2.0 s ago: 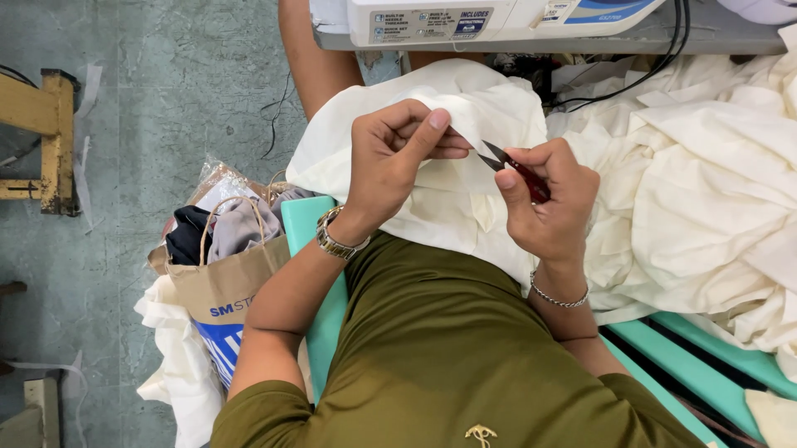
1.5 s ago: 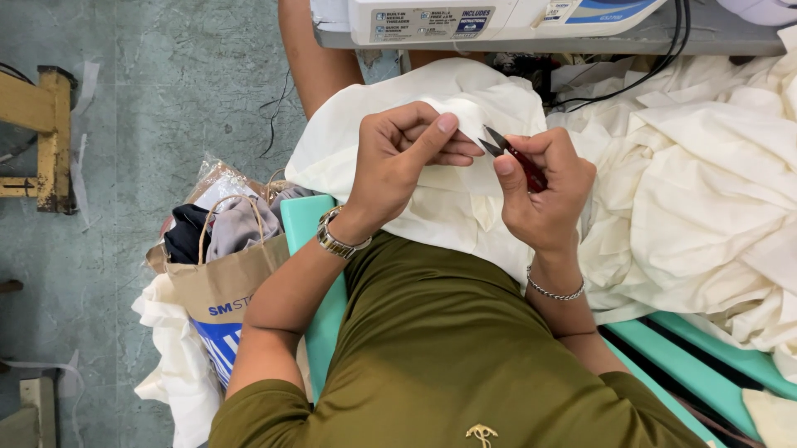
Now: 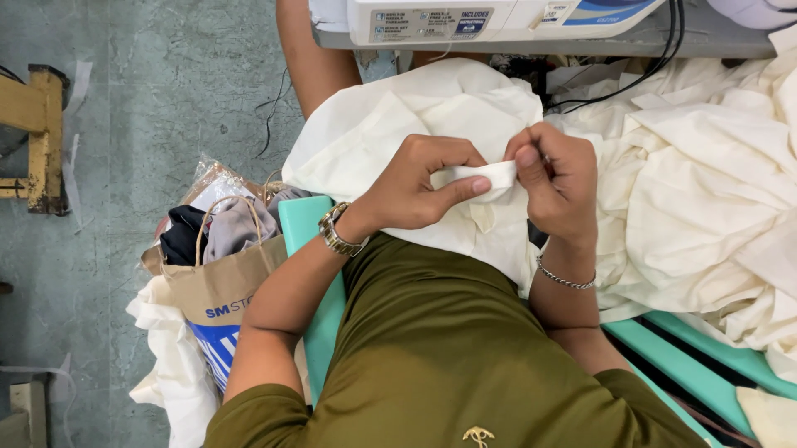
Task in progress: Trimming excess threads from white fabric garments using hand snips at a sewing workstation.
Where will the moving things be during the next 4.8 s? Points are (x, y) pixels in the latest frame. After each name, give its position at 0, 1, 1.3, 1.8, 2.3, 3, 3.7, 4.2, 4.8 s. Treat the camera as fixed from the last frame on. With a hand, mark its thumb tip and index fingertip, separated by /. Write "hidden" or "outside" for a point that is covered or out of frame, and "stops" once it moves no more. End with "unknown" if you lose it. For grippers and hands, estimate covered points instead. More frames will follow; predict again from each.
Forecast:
red-handled thread snips: hidden (512, 181) (520, 183) (514, 183) (506, 176) (510, 183) (524, 189) (484, 173) (536, 173)
left hand: (486, 180)/(490, 184) (462, 142)/(473, 159) (459, 145)/(470, 162) (460, 140)/(463, 161) (469, 142)/(467, 168) (429, 151)/(429, 168) (458, 157)/(464, 151) (451, 138)/(440, 176) (436, 128)/(456, 182)
right hand: (521, 147)/(506, 164) (499, 179)/(509, 174) (505, 176)/(515, 170) (508, 174)/(509, 180) (492, 167)/(500, 169) (484, 189)/(480, 161) (486, 184)/(494, 186) (443, 179)/(469, 163) (491, 159)/(500, 153)

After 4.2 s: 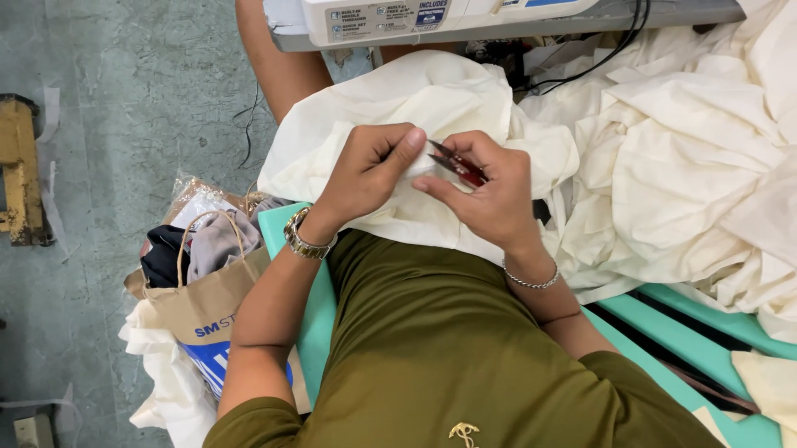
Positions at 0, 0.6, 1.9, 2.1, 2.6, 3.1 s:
red-handled thread snips: (458, 164) (510, 160) (464, 172) (471, 173) stops
white fabric garment: (405, 149) (395, 160) stops
left hand: (420, 132)/(414, 172) (400, 125)/(428, 177) (419, 163)/(438, 174) (420, 162)/(438, 174) (421, 154)/(433, 164) (424, 143)/(440, 154)
right hand: (417, 175)/(442, 156) (463, 150)/(471, 143) (446, 177)/(457, 163) (456, 173)/(460, 163) (474, 168)/(463, 177) (460, 166)/(463, 166)

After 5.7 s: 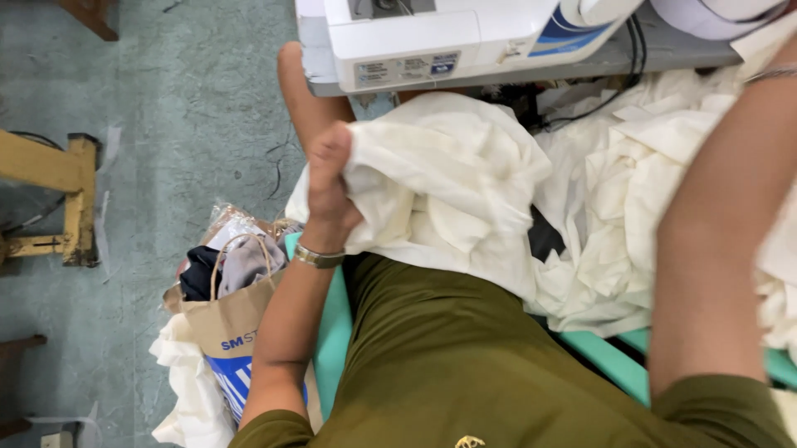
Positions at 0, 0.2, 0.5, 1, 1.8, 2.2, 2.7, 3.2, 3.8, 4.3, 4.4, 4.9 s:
red-handled thread snips: hidden hidden (487, 140) (461, 185) (455, 184) (460, 184) (456, 192) (453, 187) (458, 188) (457, 198) (462, 191) (477, 183)
white fabric garment: (430, 187) (434, 189) (438, 184) (418, 185) (410, 186) (409, 186) (407, 185) (408, 185) (413, 185) (412, 189) (414, 189) (421, 190)
left hand: (347, 130)/(362, 146) (332, 123)/(355, 139) (403, 166)/(411, 162) (418, 169)/(423, 162) (425, 184)/(429, 175) (419, 182)/(425, 174) (411, 163)/(420, 167) (411, 159)/(419, 169) (408, 161)/(417, 178) (419, 205)/(418, 210) (413, 199)/(410, 205) (398, 162)/(407, 160)

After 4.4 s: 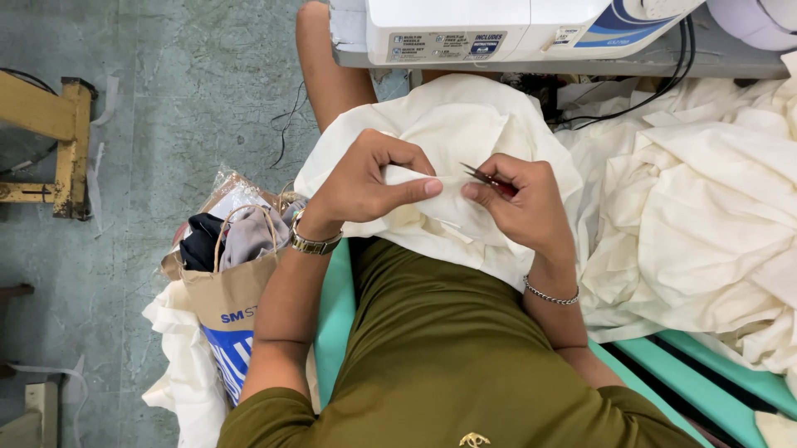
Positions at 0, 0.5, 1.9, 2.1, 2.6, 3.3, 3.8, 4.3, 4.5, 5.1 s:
red-handled thread snips: (491, 182) (507, 174) (504, 174) (503, 171) (502, 172) (530, 176) (487, 173) (489, 176) stops
left hand: (445, 185)/(441, 192) (426, 143)/(434, 143) (436, 152)/(447, 155) (449, 157)/(460, 151) (456, 170)/(460, 174) (450, 157)/(462, 153) (448, 153)/(457, 151) (449, 164)/(458, 159) (449, 163)/(460, 157) (451, 169)/(462, 159)
right hand: (463, 187)/(473, 189) (492, 170)/(499, 181) (487, 167)/(492, 178) (485, 165)/(491, 177) (482, 162)/(487, 172) (505, 181)/(506, 163) (462, 175)/(480, 172) stops

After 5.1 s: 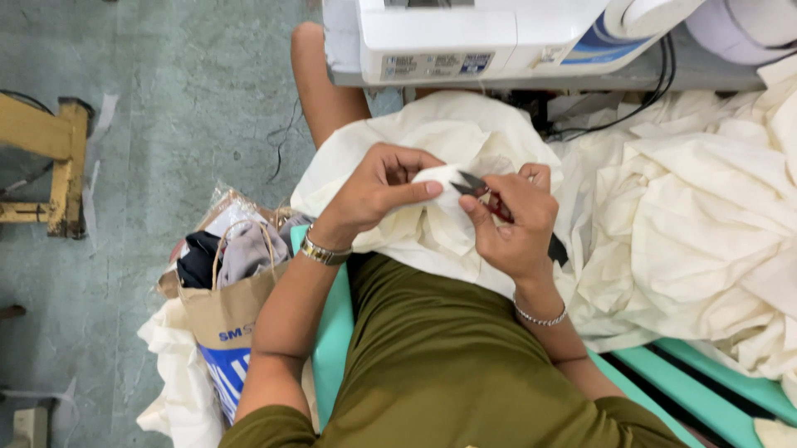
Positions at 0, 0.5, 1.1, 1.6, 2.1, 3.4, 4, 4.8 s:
red-handled thread snips: (486, 195) (488, 201) (558, 226) (476, 198) (470, 196) (532, 176) (512, 187) (530, 205)
white fabric garment: (436, 185) (430, 191) (491, 216) (432, 192) (431, 189) stops
left hand: (445, 188)/(455, 178) (445, 192)/(457, 179) (524, 187)/(477, 185) (423, 147)/(432, 178) (423, 157)/(432, 193) (455, 172)/(466, 180) (452, 162)/(459, 184) (437, 155)/(440, 174)
right hand: (459, 198)/(475, 194) (462, 199)/(476, 198) (545, 217)/(546, 223) (470, 188)/(460, 199) (460, 190)/(459, 197) (486, 173)/(518, 189) (462, 171)/(502, 198) (487, 196)/(510, 218)

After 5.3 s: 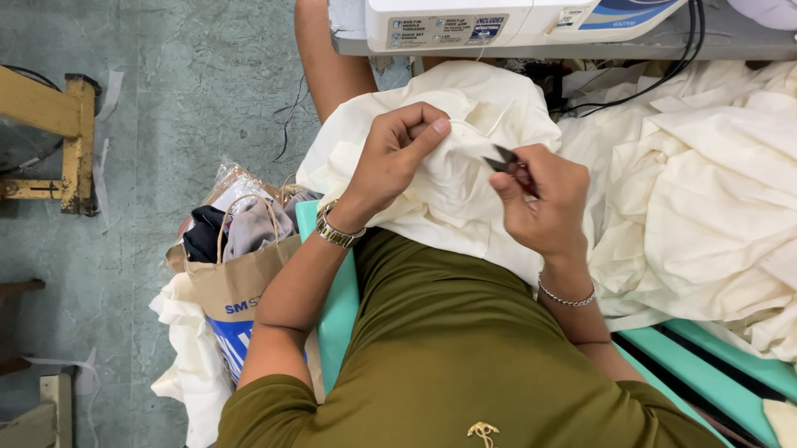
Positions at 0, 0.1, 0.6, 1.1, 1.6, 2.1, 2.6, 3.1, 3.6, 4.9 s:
red-handled thread snips: (514, 169) (503, 168) (499, 164) (514, 155) (546, 152) (469, 212) (502, 175) (496, 166) (514, 160) (502, 170)
white fabric garment: (433, 162) (433, 162) (433, 160) (433, 162) (439, 164) (450, 155) (441, 155) (443, 152) (482, 139) (446, 145)
left hand: (442, 120)/(455, 129) (445, 124)/(457, 132) (447, 124)/(457, 132) (447, 126)/(457, 134) (461, 151)/(462, 136) (460, 147)/(465, 137) (452, 155)/(451, 123) (452, 158)/(452, 124) (470, 164)/(474, 132) (465, 159)/(468, 125)
right hand: (492, 174)/(510, 173) (478, 170)/(497, 169) (475, 164)/(491, 164) (495, 154)/(503, 158) (497, 164)/(519, 167) (451, 201)/(459, 208) (508, 191)/(482, 172) (485, 163)/(485, 165) (507, 152)/(503, 160) (491, 162)/(489, 170)

